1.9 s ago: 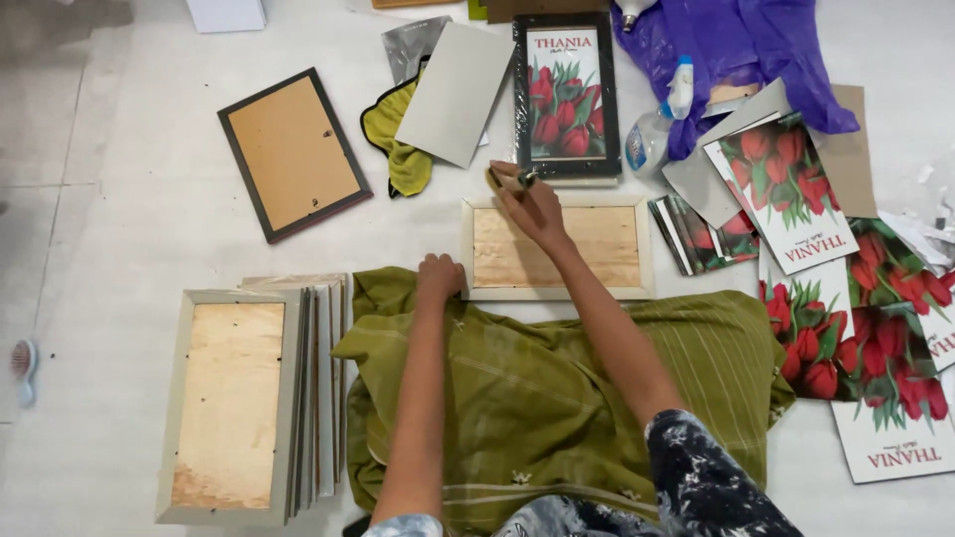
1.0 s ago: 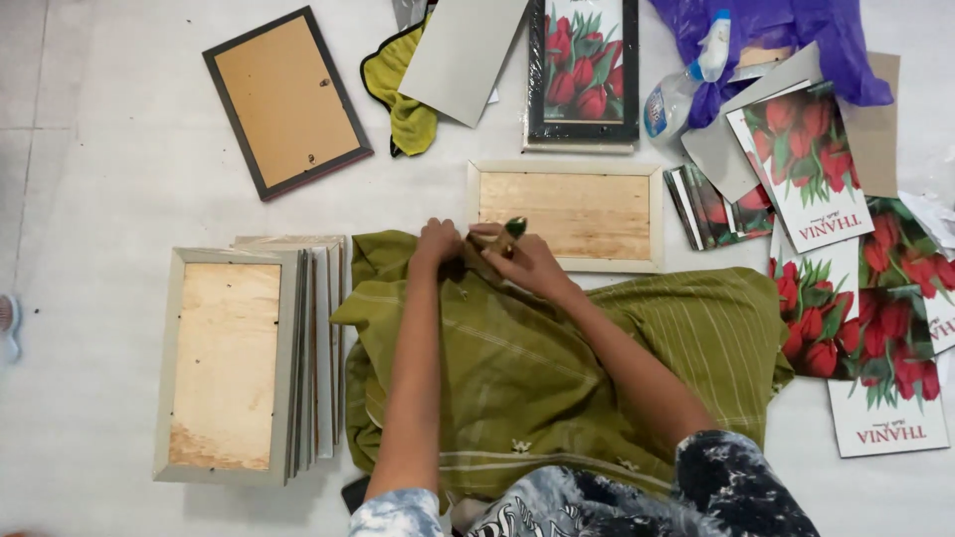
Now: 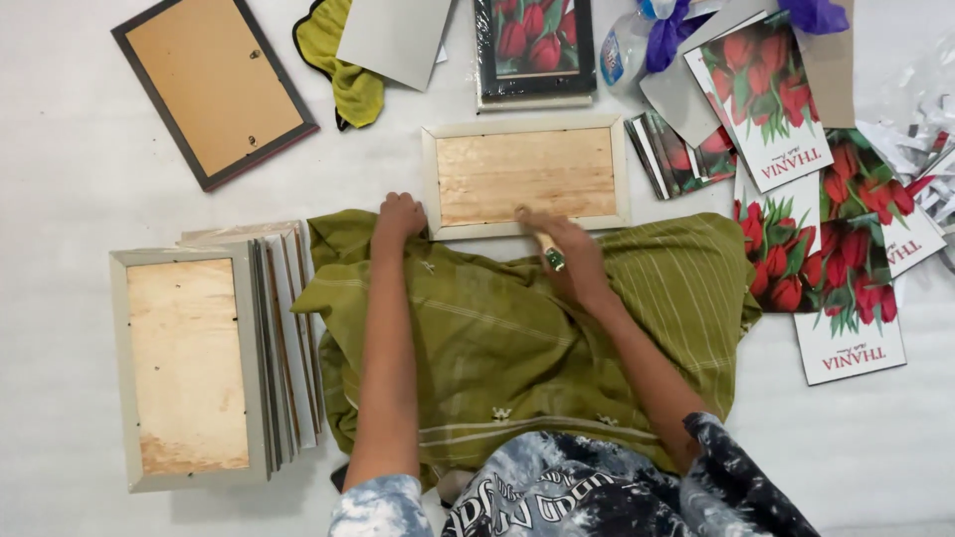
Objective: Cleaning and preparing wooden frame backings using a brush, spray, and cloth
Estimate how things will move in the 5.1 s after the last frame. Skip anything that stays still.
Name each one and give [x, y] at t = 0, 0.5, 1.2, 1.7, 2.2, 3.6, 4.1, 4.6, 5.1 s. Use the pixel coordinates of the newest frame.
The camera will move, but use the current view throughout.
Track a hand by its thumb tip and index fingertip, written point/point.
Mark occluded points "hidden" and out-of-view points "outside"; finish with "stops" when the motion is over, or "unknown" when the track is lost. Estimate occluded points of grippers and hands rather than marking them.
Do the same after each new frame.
wooden-handled paintbrush: [543, 242] [644, 189] [690, 139] [735, 174] stops
clear spray bottle: [630, 42] [630, 42] [630, 42] [630, 42] [666, 69] [670, 3] [666, 14] stops
yellow cloth with black trim: [337, 69] [337, 69] [337, 69] [337, 69] [337, 69] [337, 69] [335, 55] [449, 183] [470, 199]
left hand: [420, 204]/[407, 208] [414, 203]/[404, 208] [426, 186]/[412, 186] [445, 181]/[411, 169] [421, 209]/[410, 217] [423, 142]/[401, 133] [356, 89]/[342, 78] [472, 191]/[464, 180] [504, 204]/[471, 171]
right hand: [543, 238]/[529, 206] [618, 193]/[629, 164] [665, 148]/[708, 137] [629, 90]/[667, 72] [668, 21]/[663, 2] outside [647, 131]/[655, 134] [655, 174]/[673, 171] [654, 170]/[674, 180]

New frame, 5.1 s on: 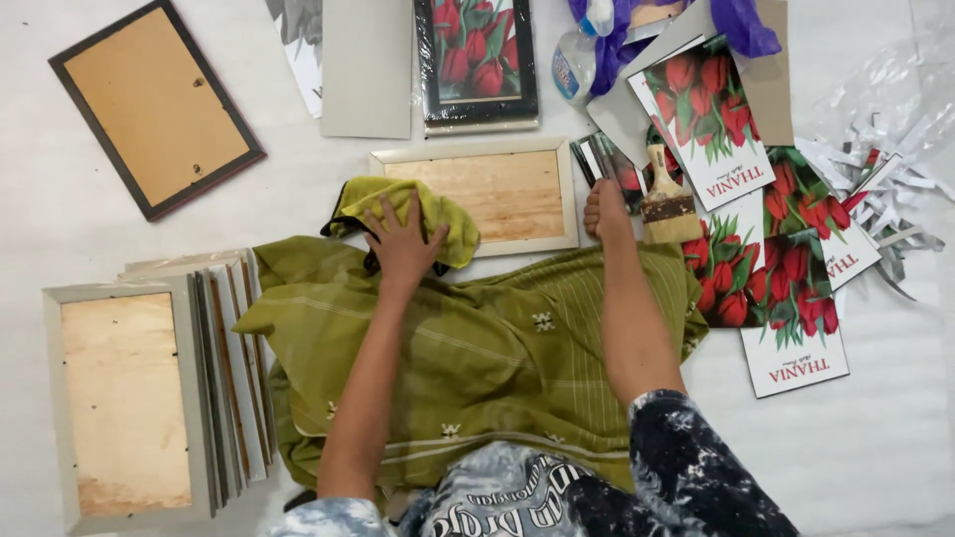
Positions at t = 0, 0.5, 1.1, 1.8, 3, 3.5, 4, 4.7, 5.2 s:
yellow cloth with black trim: [406, 218] [515, 167] [553, 158] [570, 218] [524, 187] [467, 207] [561, 164] [407, 132] [397, 217]
left hand: [446, 223]/[415, 192] [560, 204]/[569, 168] [565, 208]/[577, 166] [589, 266]/[587, 235] [553, 232]/[553, 187] [481, 266]/[481, 220] [570, 209]/[586, 177] [433, 165]/[408, 130] [409, 278]/[396, 240]
right hand: [593, 190]/[611, 199] [599, 184]/[618, 194] [599, 183]/[614, 193] [600, 188]/[603, 198] [606, 193]/[622, 206] [603, 188]/[622, 198] [614, 180]/[626, 192] [606, 180]/[624, 191] [601, 183]/[620, 193]

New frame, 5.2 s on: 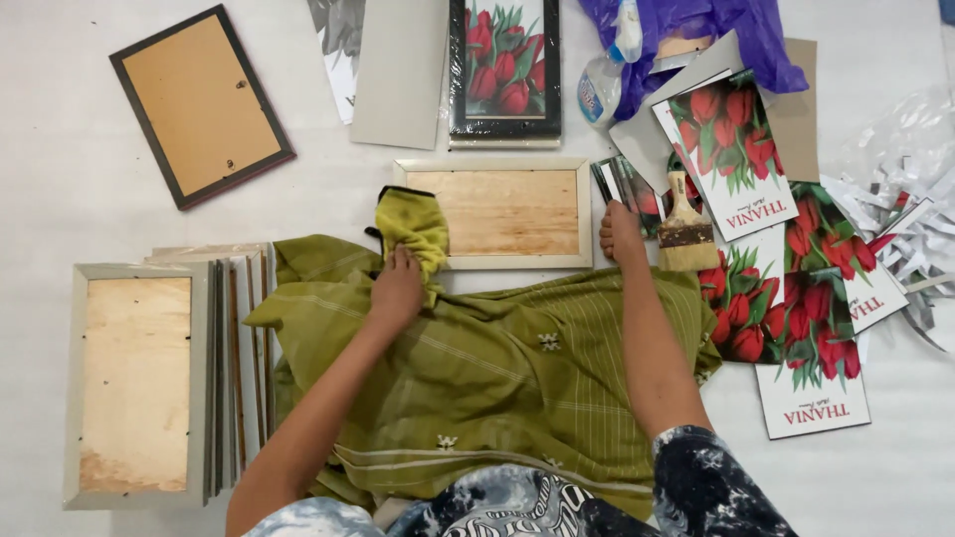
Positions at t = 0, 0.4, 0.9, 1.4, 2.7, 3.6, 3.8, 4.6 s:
yellow cloth with black trim: [410, 231] [434, 197] [474, 188] [508, 186] [487, 208] [455, 192] [544, 201] [478, 190]
left hand: [417, 290]/[409, 253] [448, 240]/[444, 201] [521, 227]/[498, 191] [528, 233]/[537, 203] [504, 245]/[512, 223] [485, 231]/[483, 197] [551, 248]/[565, 219] [520, 229]/[507, 193]

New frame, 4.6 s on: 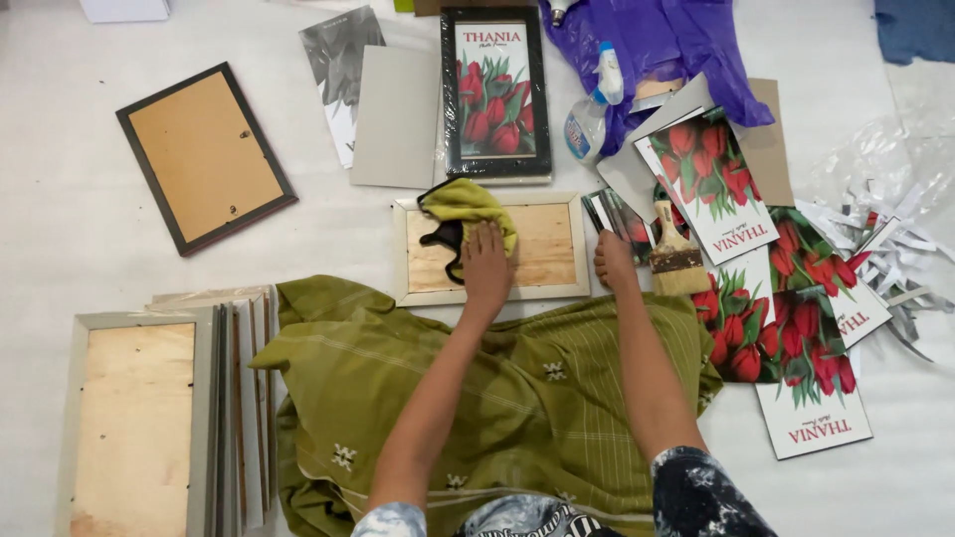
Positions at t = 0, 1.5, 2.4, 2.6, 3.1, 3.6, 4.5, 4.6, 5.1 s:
yellow cloth with black trim: [467, 224] [534, 216] [532, 238] [552, 247] [451, 248] [530, 245] [473, 223] [478, 229] [444, 232]
left hand: [508, 259]/[494, 225] [561, 263]/[560, 221] [554, 288]/[554, 253] [549, 305]/[561, 272] [483, 296]/[473, 260] [548, 299]/[556, 265] [496, 257]/[481, 228] [506, 268]/[499, 247] [471, 258]/[451, 233]

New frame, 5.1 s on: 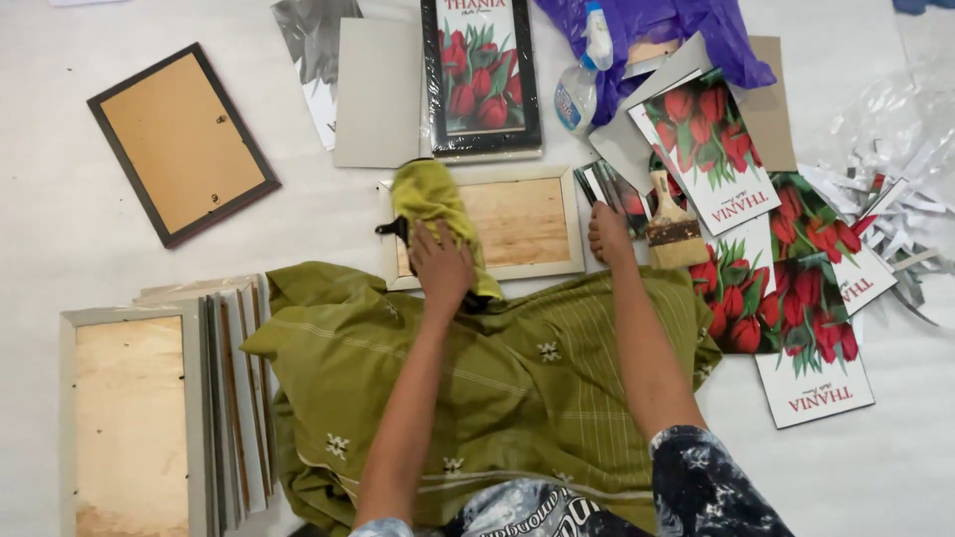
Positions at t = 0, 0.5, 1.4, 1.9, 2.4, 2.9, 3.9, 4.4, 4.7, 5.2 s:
yellow cloth with black trim: [433, 221] [505, 210] [419, 225] [446, 227] [422, 234] [515, 217] [453, 207] [410, 234] [379, 209] [436, 263]
left hand: [463, 246]/[440, 221] [534, 261]/[537, 233] [468, 285]/[435, 229] [472, 258]/[469, 230] [374, 260]/[353, 268] [387, 263]/[358, 266] stops
right hand: [592, 214]/[606, 224] [588, 210]/[604, 220] [584, 215]/[600, 225] [586, 211]/[600, 226] [409, 279]/[406, 250] [505, 221]/[515, 198] [449, 227]/[455, 203] [404, 234]/[419, 221] [361, 222]/[370, 202] [434, 281]/[439, 258]

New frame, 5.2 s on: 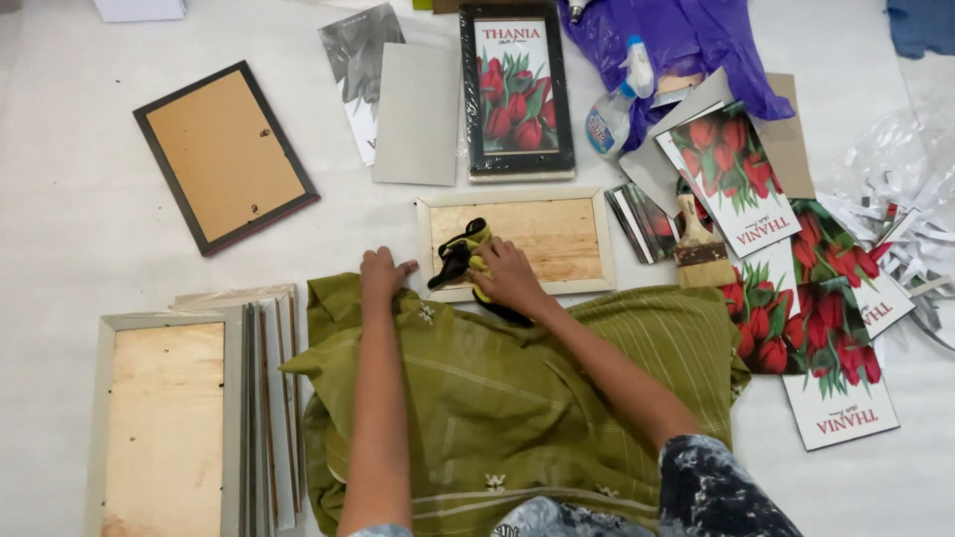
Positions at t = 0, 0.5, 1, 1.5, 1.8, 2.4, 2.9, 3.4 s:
yellow cloth with black trim: [472, 260] [432, 266] [555, 237] [488, 255] [561, 225] [450, 230] [596, 232] [506, 232]
right hand: [469, 276]/[475, 255] [435, 291]/[439, 266] [551, 221]/[570, 213] [486, 270]/[497, 258] [558, 203]/[572, 198] [428, 245]/[427, 215] [587, 223]/[590, 201] [481, 244]/[496, 211]

